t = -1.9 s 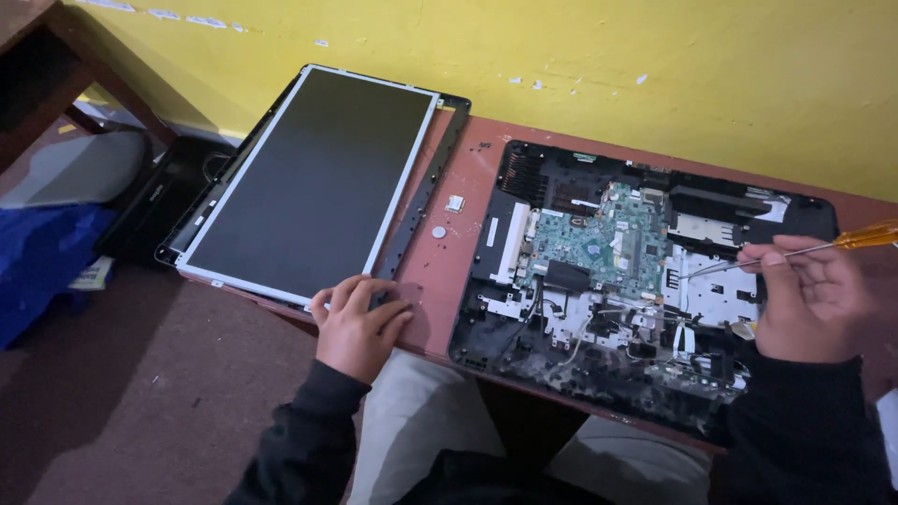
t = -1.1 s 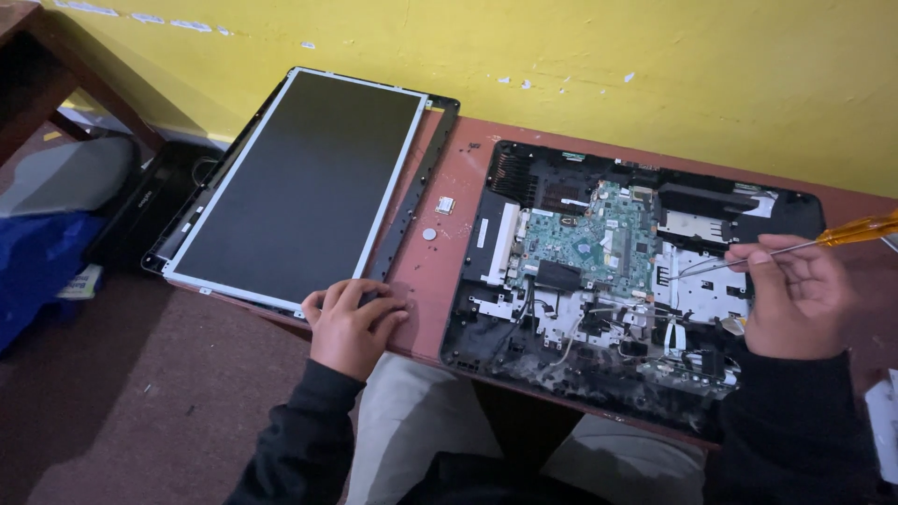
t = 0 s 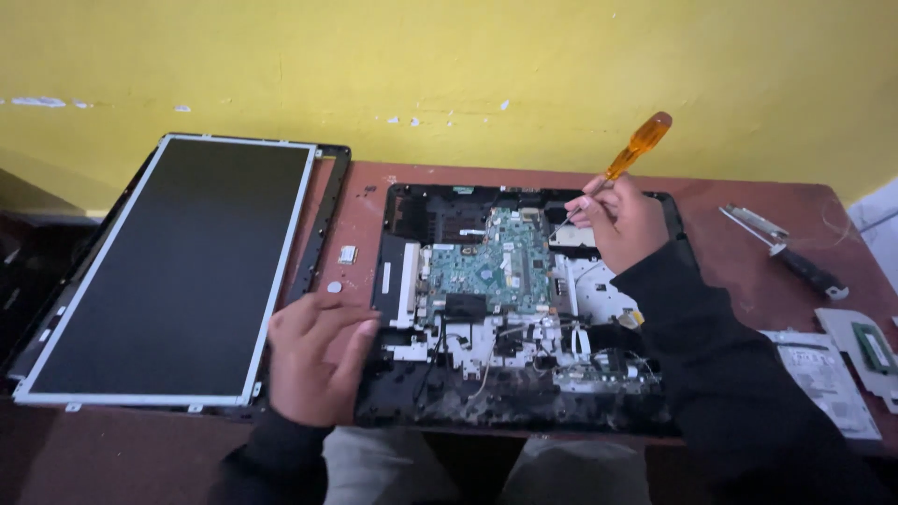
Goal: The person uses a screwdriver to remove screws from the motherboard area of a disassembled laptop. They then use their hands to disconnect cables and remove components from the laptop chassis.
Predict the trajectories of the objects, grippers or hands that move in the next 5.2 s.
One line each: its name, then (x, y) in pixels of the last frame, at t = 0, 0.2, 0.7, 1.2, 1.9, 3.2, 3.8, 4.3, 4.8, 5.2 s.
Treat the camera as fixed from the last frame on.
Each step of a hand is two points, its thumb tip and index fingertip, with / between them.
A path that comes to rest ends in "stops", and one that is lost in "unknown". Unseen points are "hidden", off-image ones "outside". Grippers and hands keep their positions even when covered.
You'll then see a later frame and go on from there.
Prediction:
orange-handled screwdriver: (615, 171) (631, 139) (614, 137) (612, 139) (572, 128) (574, 111) (575, 112) (561, 117) (585, 117) (580, 106)
left hand: (369, 323)/(375, 316) (462, 262)/(460, 259) (540, 193)/(542, 186) (535, 196)/(541, 189) (546, 195)/(545, 191) (547, 196)/(544, 200) (548, 195)/(546, 194) (551, 197)/(542, 198) (554, 193)/(550, 188) (551, 192)/(549, 196)
right hand: (586, 196)/(589, 199) (597, 162)/(603, 160) (585, 167)/(588, 164) (585, 163)/(586, 161) (560, 158)/(555, 155) (551, 122)/(585, 100) (574, 117)/(562, 111) (551, 151)/(548, 137) (569, 148)/(562, 136) (562, 112)/(619, 32)

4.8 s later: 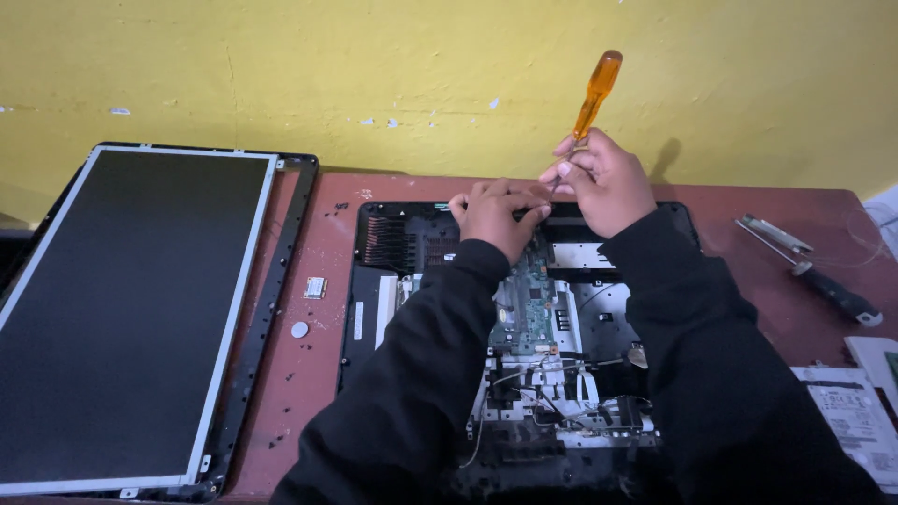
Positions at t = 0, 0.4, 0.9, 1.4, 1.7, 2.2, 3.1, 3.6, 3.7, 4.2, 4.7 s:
orange-handled screwdriver: (581, 129) (577, 122) (569, 113) (573, 134) (547, 124) (527, 130) (559, 129) (560, 128) (561, 129) (556, 129) (575, 121)
right hand: (563, 165)/(554, 151) (555, 127)/(625, 33) (555, 112)/(581, 48) (550, 139)/(608, 68) (556, 168)/(550, 166) (547, 176)/(541, 164) (548, 172)/(545, 167) (547, 173)/(544, 168) (548, 173)/(545, 170) (547, 171)/(528, 155) (559, 170)/(545, 150)

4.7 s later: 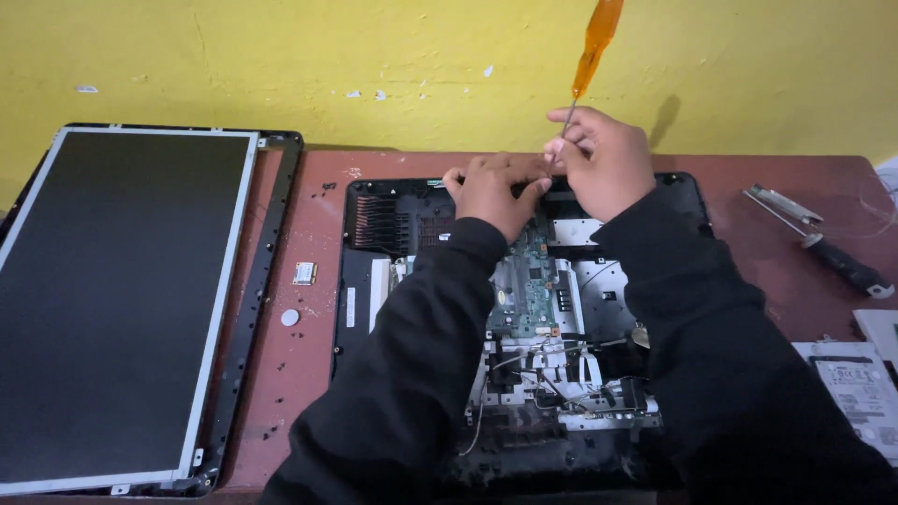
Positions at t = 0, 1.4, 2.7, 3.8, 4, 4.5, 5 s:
orange-handled screwdriver: (579, 87) (569, 97) (577, 101) (602, 84) (603, 80) (615, 60) (595, 66)
left hand: (549, 182)/(539, 181) (547, 185)/(538, 187) (538, 183)/(545, 181) (539, 201)/(541, 190) (538, 195)/(540, 188) (493, 204)/(490, 205) (256, 430)/(254, 428)
right hand: (561, 141)/(547, 119) (552, 150)/(547, 142) (561, 144)/(553, 137) (575, 129)/(569, 124) (577, 127)/(572, 123) (568, 112)/(573, 110) (557, 111)/(555, 120)

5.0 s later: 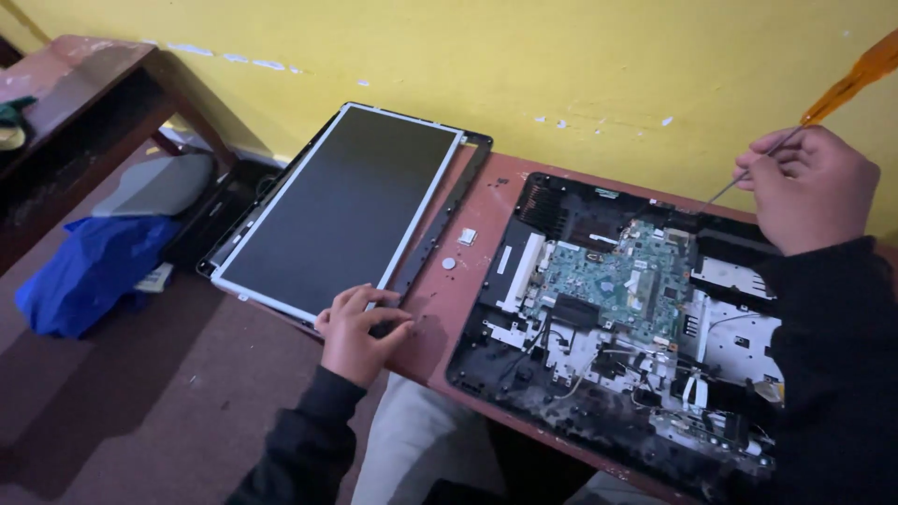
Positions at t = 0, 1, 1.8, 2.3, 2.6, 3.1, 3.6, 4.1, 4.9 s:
orange-handled screwdriver: (811, 118) (804, 125) (744, 132) (607, 228) (595, 244) (593, 247) (559, 260) (555, 242) (520, 236)
left hand: (409, 321)/(407, 321) (411, 328)/(410, 327) (406, 321)/(406, 319) (471, 334)/(481, 321) (474, 338)/(484, 331) (474, 337)/(483, 336) (496, 312)/(497, 301) (536, 299)/(536, 294) (536, 296)/(525, 290)
right hand: (755, 151)/(751, 158) (753, 159)/(748, 162) (683, 181)/(691, 168) (577, 249)/(577, 256) (562, 269)/(567, 268) (558, 269)/(562, 271) (534, 274)/(534, 275) (543, 241)/(595, 163) (510, 242)/(492, 189)

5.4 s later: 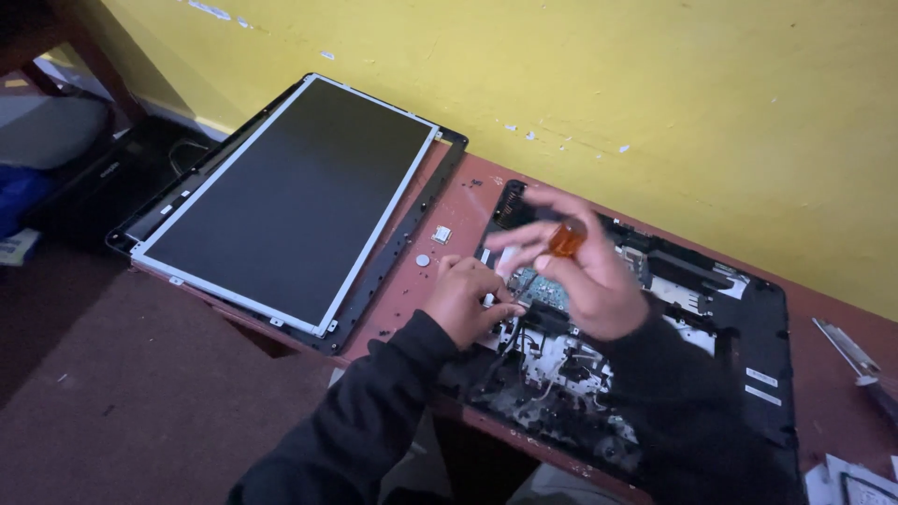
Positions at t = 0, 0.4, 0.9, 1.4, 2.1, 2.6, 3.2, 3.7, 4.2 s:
orange-handled screwdriver: (556, 250) (526, 247) (529, 251) (545, 246) (544, 240) (548, 243) (555, 247) (584, 238) (604, 233)
left hand: (521, 315)/(508, 304) (516, 307)/(499, 303) (512, 304)/(501, 297) (507, 301)/(511, 296) (504, 302)/(504, 295) (504, 306)/(503, 297) (522, 301)/(504, 296) (515, 296)/(503, 297) (492, 297)/(491, 292)
right hand: (537, 260)/(525, 191) (507, 276)/(517, 274) (508, 276)/(509, 272) (519, 277)/(514, 271) (523, 280)/(517, 258) (519, 278)/(516, 277) (529, 277)/(521, 268) (545, 271)/(544, 244) (554, 264)/(559, 240)

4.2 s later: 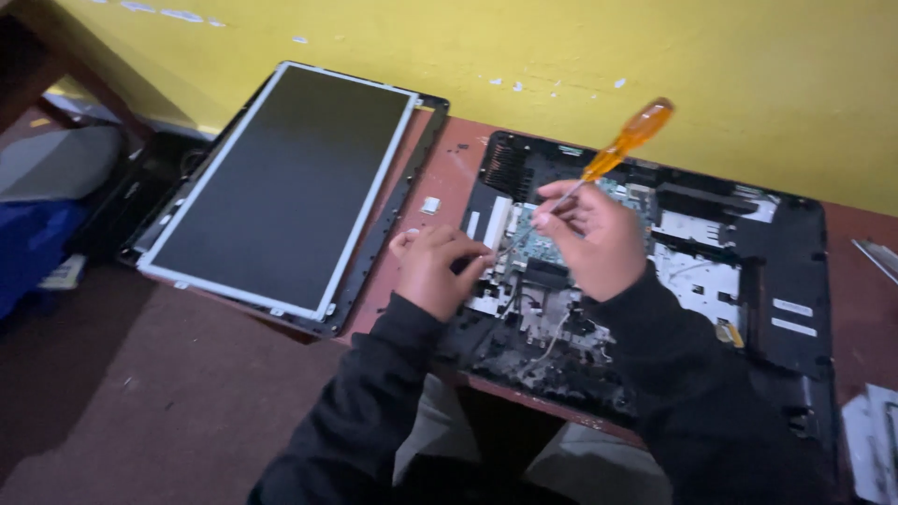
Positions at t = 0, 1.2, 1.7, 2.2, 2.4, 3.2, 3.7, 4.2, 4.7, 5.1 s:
orange-handled screwdriver: (591, 174) (590, 175) (587, 178) (591, 179) (593, 177) (590, 184) (564, 186) (558, 181) (551, 182) (550, 182)
left hand: (488, 260)/(486, 255) (377, 314)/(369, 308) (379, 313)/(368, 309) (375, 308)/(372, 306) (366, 301)/(369, 299) (438, 316)/(444, 308) (519, 247)/(523, 233) (532, 243)/(533, 232) stops
right hand: (541, 216)/(544, 189) (545, 218)/(548, 191) (551, 216)/(548, 204) (556, 217)/(552, 204) (556, 214)/(553, 203) (547, 216)/(549, 213) (535, 219)/(536, 214) (530, 213)/(546, 202) (535, 189)/(602, 125) (532, 191)/(574, 121)

